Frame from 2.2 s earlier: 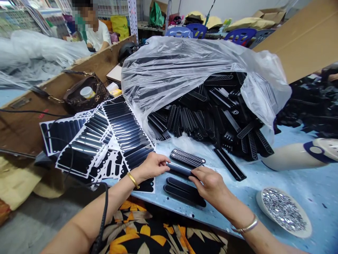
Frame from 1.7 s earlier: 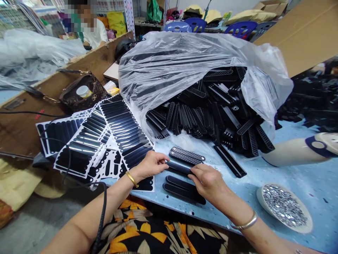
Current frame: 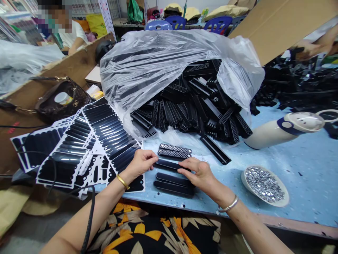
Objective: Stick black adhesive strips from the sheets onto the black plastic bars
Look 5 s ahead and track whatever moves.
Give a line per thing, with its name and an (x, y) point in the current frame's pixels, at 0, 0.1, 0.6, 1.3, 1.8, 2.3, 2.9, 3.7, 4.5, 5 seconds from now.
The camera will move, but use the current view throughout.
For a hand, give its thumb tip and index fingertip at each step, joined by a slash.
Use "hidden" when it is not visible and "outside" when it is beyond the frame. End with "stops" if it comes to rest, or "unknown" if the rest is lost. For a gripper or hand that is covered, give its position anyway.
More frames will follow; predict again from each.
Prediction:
black bar faced with glossy adhesive strip: (168, 165) (168, 166) (168, 165) (173, 167) (183, 171) (183, 171) (183, 171) (183, 171) (179, 172) (173, 173)
thin black sticker offcut: hidden hidden hidden hidden (211, 177) (184, 166) (187, 160) (180, 159) hidden hidden
left hand: (160, 159)/(158, 162) (160, 159)/(158, 162) (160, 159)/(158, 162) (157, 159)/(158, 161) (180, 173)/(180, 171) (175, 169)/(176, 172) (176, 171)/(179, 170) (170, 169)/(171, 166) (171, 168)/(176, 169) unknown
right hand: (179, 168)/(176, 166) (179, 168)/(175, 166) (179, 169)/(174, 167) (192, 171)/(191, 166) (213, 176)/(212, 178) (182, 164)/(188, 172) (188, 163)/(186, 168) (183, 158)/(188, 172) (185, 166)/(186, 169) (193, 168)/(193, 171)

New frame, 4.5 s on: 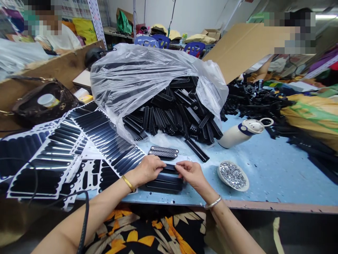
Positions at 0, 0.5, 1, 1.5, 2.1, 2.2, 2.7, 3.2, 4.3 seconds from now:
black bar faced with glossy adhesive strip: (170, 169) (167, 167) (161, 168) stops
white sheet of black adhesive strips: (105, 139) (105, 139) (108, 143) (107, 147) (109, 150) (105, 151) (110, 152) (107, 155) (106, 153)
right hand: (174, 165)/(175, 168) (181, 166)/(180, 169) (171, 158)/(170, 158) (158, 160)/(159, 166) (152, 154)/(158, 163) (153, 155)/(155, 159) (126, 191)/(120, 185) (119, 199)/(113, 204) (105, 196)/(109, 194)

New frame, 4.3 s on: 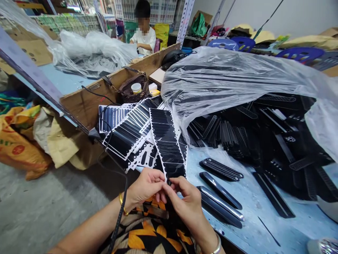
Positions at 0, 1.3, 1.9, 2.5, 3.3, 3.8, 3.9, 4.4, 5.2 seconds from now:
white sheet of black adhesive strips: (167, 146) (173, 151) stops
black lattice plastic bar: (220, 170) (220, 170) (220, 170) (220, 172) (220, 184) stops
black adhesive strip: (177, 181) (234, 190) (239, 181) (232, 187) (245, 195) (226, 184) stops
left hand: (171, 186)/(166, 188) (219, 173)/(207, 173) (232, 171)/(219, 170) (204, 168)/(204, 168) (204, 176)/(207, 175) stops
right hand: (166, 184)/(167, 184) (265, 209)/(261, 197) (256, 194)/(246, 188) (245, 199)/(238, 194) (258, 203)/(252, 198) (239, 192)/(232, 187) (238, 192)/(231, 186) (240, 192)/(233, 187) (237, 190)/(231, 187)

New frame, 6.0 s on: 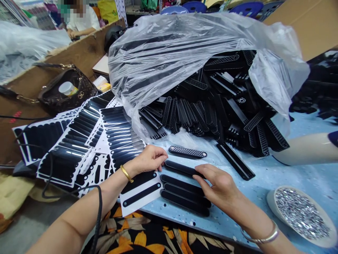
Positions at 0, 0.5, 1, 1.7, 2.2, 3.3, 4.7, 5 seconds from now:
white sheet of black adhesive strips: (126, 154) (126, 154) (126, 154) (126, 154) (126, 154) (126, 154) (119, 153) (121, 157)
black lattice plastic bar: (183, 170) (182, 171) (183, 172) (183, 172) (183, 172) (182, 171) (182, 186) (182, 186)
black adhesive strip: (184, 169) (183, 169) (183, 170) (183, 170) (184, 170) (182, 170) (182, 185) (182, 185)
left hand: (166, 159)/(168, 162) (169, 162)/(167, 166) (170, 162)/(167, 165) (171, 163)/(168, 165) (171, 163)/(167, 165) (171, 162)/(168, 165) (91, 209)/(93, 205) (107, 203)/(111, 205)
right hand: (196, 173)/(193, 174) (196, 173)/(191, 174) (196, 176)/(192, 172) (198, 177)/(192, 173) (197, 178)/(192, 172) (201, 169)/(200, 170) (137, 195)/(121, 200) (138, 205)/(122, 210)

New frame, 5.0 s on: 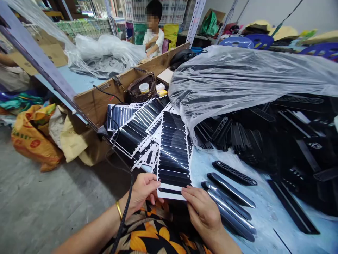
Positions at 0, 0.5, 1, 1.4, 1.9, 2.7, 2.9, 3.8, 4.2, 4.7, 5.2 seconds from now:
black lattice plastic bar: (234, 173) (234, 173) (234, 173) (234, 173) (234, 173) (234, 173) (234, 173) (229, 184) stops
black adhesive strip: hidden hidden (177, 176) (181, 172) (233, 188) (254, 186) (259, 192) (248, 193) (236, 187) (234, 186) (233, 185)
left hand: (164, 183)/(161, 187) (169, 185)/(166, 191) (173, 179)/(170, 179) (169, 168)/(167, 171) (210, 171)/(203, 170) (242, 173)/(233, 174) (232, 184)/(228, 187) (212, 176)/(217, 172) stops
right hand: (189, 198)/(178, 194) (166, 179)/(170, 185) (172, 176)/(171, 177) (201, 168)/(197, 176) (280, 218)/(271, 204) (270, 195)/(260, 191) (267, 201)/(261, 198) (259, 201)/(253, 195) (247, 193)/(239, 189) (245, 193)/(238, 188) (244, 192)/(237, 188)

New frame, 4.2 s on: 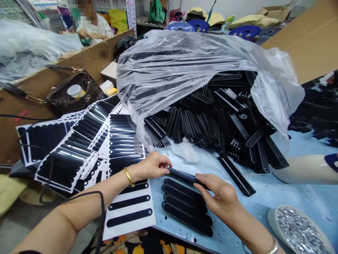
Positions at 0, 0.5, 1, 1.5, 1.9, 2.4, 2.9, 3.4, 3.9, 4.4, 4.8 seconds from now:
left hand: (168, 173)/(172, 171) (168, 172)/(172, 171) (169, 172)/(172, 171) (168, 172)/(172, 171) (170, 166)/(170, 170) (169, 174)/(173, 172) (169, 174)/(172, 171) (169, 174)/(172, 172) (170, 174)/(171, 172) (171, 171)/(172, 172) (173, 169)/(172, 171)

